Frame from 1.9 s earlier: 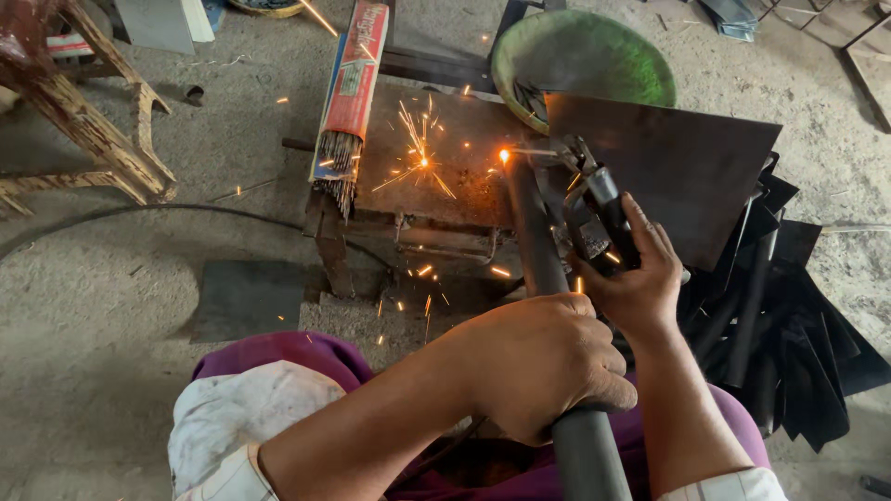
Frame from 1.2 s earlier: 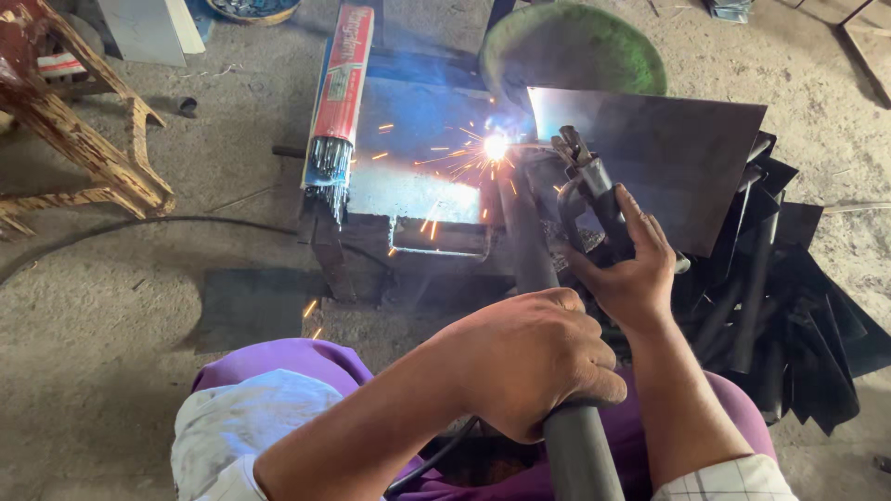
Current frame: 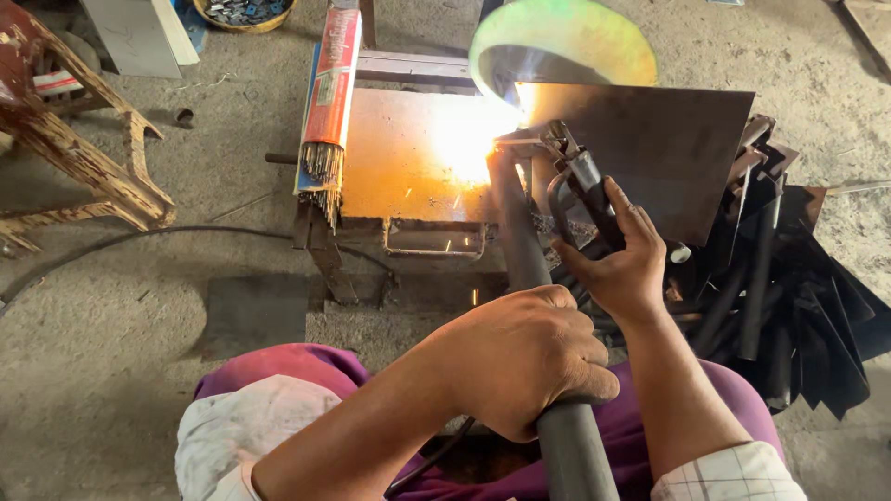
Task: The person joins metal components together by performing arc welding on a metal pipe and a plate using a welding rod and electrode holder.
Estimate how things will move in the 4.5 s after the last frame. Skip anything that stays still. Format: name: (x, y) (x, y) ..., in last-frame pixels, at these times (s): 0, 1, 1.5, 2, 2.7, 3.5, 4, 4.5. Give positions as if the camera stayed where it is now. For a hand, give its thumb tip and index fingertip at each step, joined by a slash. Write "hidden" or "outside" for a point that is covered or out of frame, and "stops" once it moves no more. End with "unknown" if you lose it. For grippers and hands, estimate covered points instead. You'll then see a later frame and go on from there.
electrode holder with welding rod: (585, 181) (588, 183) (608, 176) (590, 182) (600, 183) (586, 184) stops
left hand: (543, 421)/(593, 402) (545, 421)/(585, 404) (550, 411)/(587, 402) (548, 419)/(574, 404) (546, 419)/(571, 404) (542, 422)/(583, 403) (543, 424)/(581, 407) (537, 426)/(574, 406)
right hand: (558, 246)/(608, 179) (560, 246)/(612, 181) (567, 241)/(629, 178) (562, 245)/(614, 181) (561, 244)/(621, 181) (559, 250)/(612, 188) stops

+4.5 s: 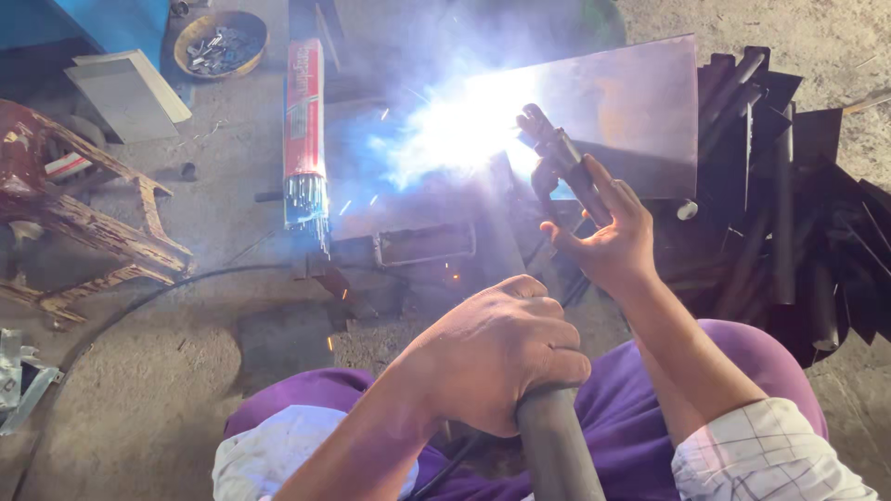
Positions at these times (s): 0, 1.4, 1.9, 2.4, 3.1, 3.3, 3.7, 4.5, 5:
electrode holder with welding rod: (562, 157) (562, 157) (557, 156) (567, 163) (570, 151) (599, 141) (784, 184) outside outside
metal pipe with attached plate: (504, 244) (501, 245) (499, 245) (502, 247) (503, 244) (508, 236) (534, 246) (664, 54) outside
left hand: (533, 414)/(563, 388) (535, 413)/(564, 387) (533, 413)/(563, 387) (535, 411)/(563, 389) (528, 415)/(559, 391) (545, 407)/(566, 385) (536, 352)/(578, 305) (743, 134)/(725, 30) outside
right hand: (546, 229)/(590, 155) (544, 226)/(589, 154) (543, 227)/(588, 156) (547, 224)/(580, 157) (557, 227)/(599, 156) (568, 216)/(639, 138) (707, 239)/(769, 188) (887, 401)/(861, 396) outside

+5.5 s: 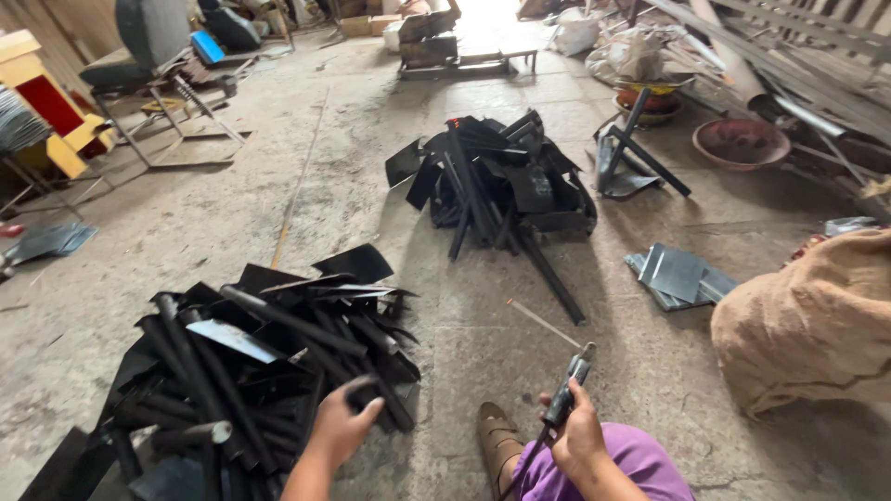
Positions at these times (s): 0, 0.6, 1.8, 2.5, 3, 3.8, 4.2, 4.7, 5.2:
electrode holder with welding rod: (572, 381) (457, 362) (493, 364) (484, 344) (544, 366) (581, 388) (534, 367) (450, 361) (304, 444)
metal pipe with attached plate: (292, 317) (292, 317) (292, 317) (292, 317) (291, 204) (298, 181) (232, 210) (31, 360) outside
left hand: (379, 404)/(369, 382) outside (289, 348)/(284, 364) (367, 351)/(365, 367) (362, 316)/(353, 336) (348, 280)/(347, 286) (292, 328)/(283, 321) (230, 463)/(222, 457) outside
right hand: (572, 380)/(561, 386) (445, 373)/(442, 379) (482, 371)/(485, 386) (476, 346)/(479, 361) (537, 371)/(535, 385) (572, 399)/(566, 412) (522, 379)/(521, 387) (432, 370)/(439, 374) (284, 469)/(298, 463)

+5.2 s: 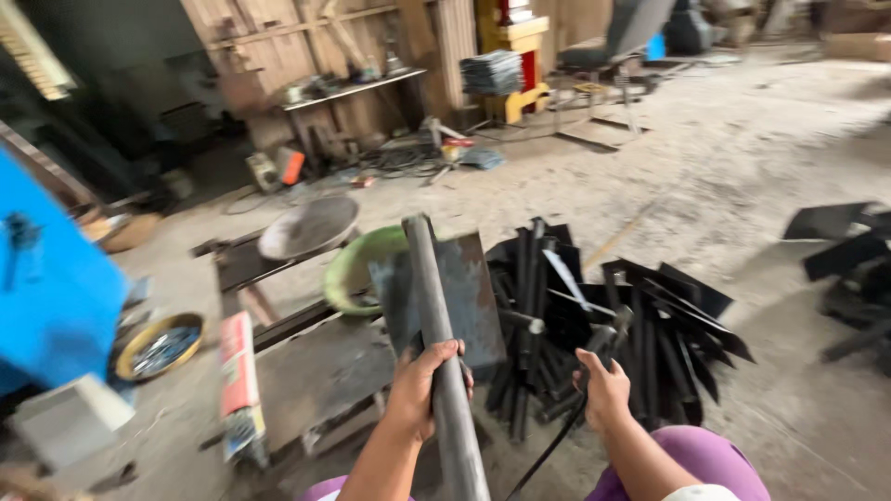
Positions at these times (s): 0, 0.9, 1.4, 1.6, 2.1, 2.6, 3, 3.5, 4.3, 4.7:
electrode holder with welding rod: (603, 348) (478, 332) (468, 353) (484, 333) (433, 347) (355, 399) (352, 392) stops
metal pipe with attached plate: (440, 323) (376, 386) (372, 394) (373, 374) (362, 328) (356, 332) (350, 331) (344, 332) (337, 336) (337, 336)
left hand: (452, 342)/(456, 348) (337, 328)/(359, 341) (352, 466)/(335, 489) (375, 470)/(376, 482) (377, 432)/(385, 436) (388, 437)/(394, 449) (385, 436)/(392, 448) (388, 438)/(393, 446) (405, 460)/(402, 463) (410, 466)/(407, 468)
right hand: (582, 351)/(589, 357) (468, 372)/(500, 332) (476, 390)/(497, 348) (474, 352)/(496, 339) (447, 379)/(446, 343) (380, 419)/(357, 397) (374, 410)/(355, 388) (384, 405)/(365, 379) (382, 407)/(365, 388) (382, 408)/(364, 387)

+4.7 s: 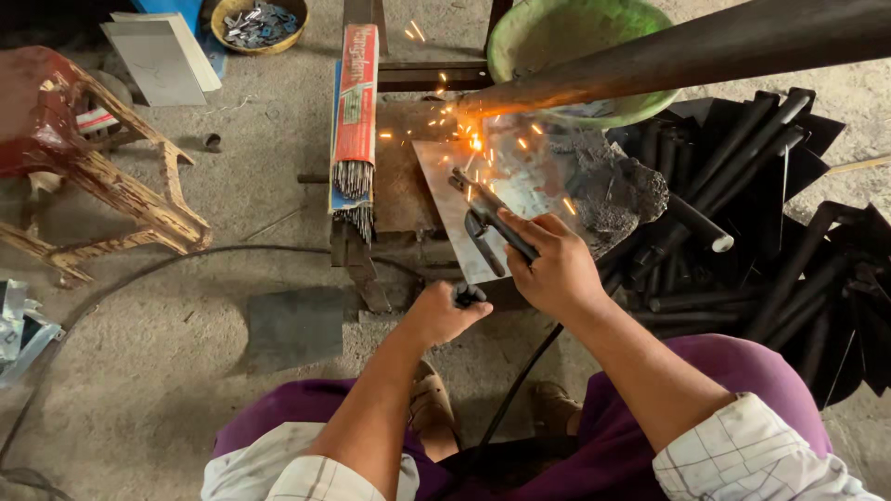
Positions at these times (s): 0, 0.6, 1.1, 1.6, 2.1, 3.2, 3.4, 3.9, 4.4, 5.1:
electrode holder with welding rod: (489, 212) (554, 186) (546, 183) (487, 199) (486, 209) stops
left hand: (487, 311)/(477, 308) (489, 288)/(451, 277) (487, 285)/(479, 282) (489, 289)/(477, 277) (487, 346)/(463, 309) (482, 347)/(470, 331) stops
right hand: (509, 250)/(501, 214) (557, 209)/(564, 180) (542, 213)/(550, 186) (513, 241)/(501, 214) (513, 244)/(498, 218) (507, 246)/(494, 222) stops

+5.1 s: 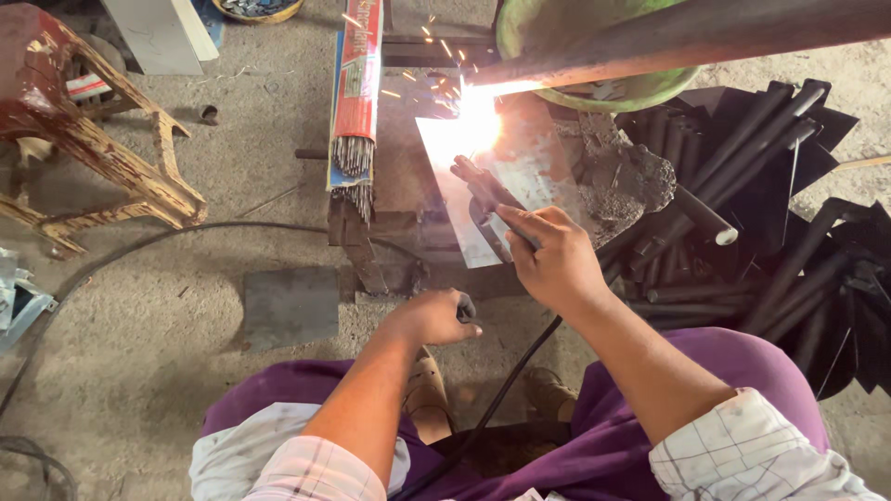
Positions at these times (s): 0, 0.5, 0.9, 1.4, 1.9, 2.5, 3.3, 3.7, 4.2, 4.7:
electrode holder with welding rod: (487, 195) (487, 194) (489, 194) (487, 195) (491, 194) (491, 196) (493, 195) (581, 163) (595, 167) (586, 156)
metal pipe with attached plate: (503, 107) (503, 107) (503, 107) (503, 107) (503, 107) (503, 107) (503, 107) (498, 124) (530, 131) (527, 133)
left hand: (477, 336)/(468, 316) (475, 334)/(467, 315) (473, 333)/(466, 312) (474, 336)/(462, 320) (474, 333)/(467, 313) (473, 334)/(464, 316) (476, 333)/(465, 316) (463, 255)/(464, 265) (440, 255)/(439, 268) (452, 264)/(419, 252)
right hand: (510, 236)/(501, 208) (509, 235)/(501, 206) (513, 236)/(503, 206) (509, 237)/(499, 209) (513, 234)/(505, 206) (512, 237)/(504, 209) (515, 234)/(505, 205) (592, 190)/(601, 162) (616, 172)/(604, 164) (602, 176)/(589, 165)

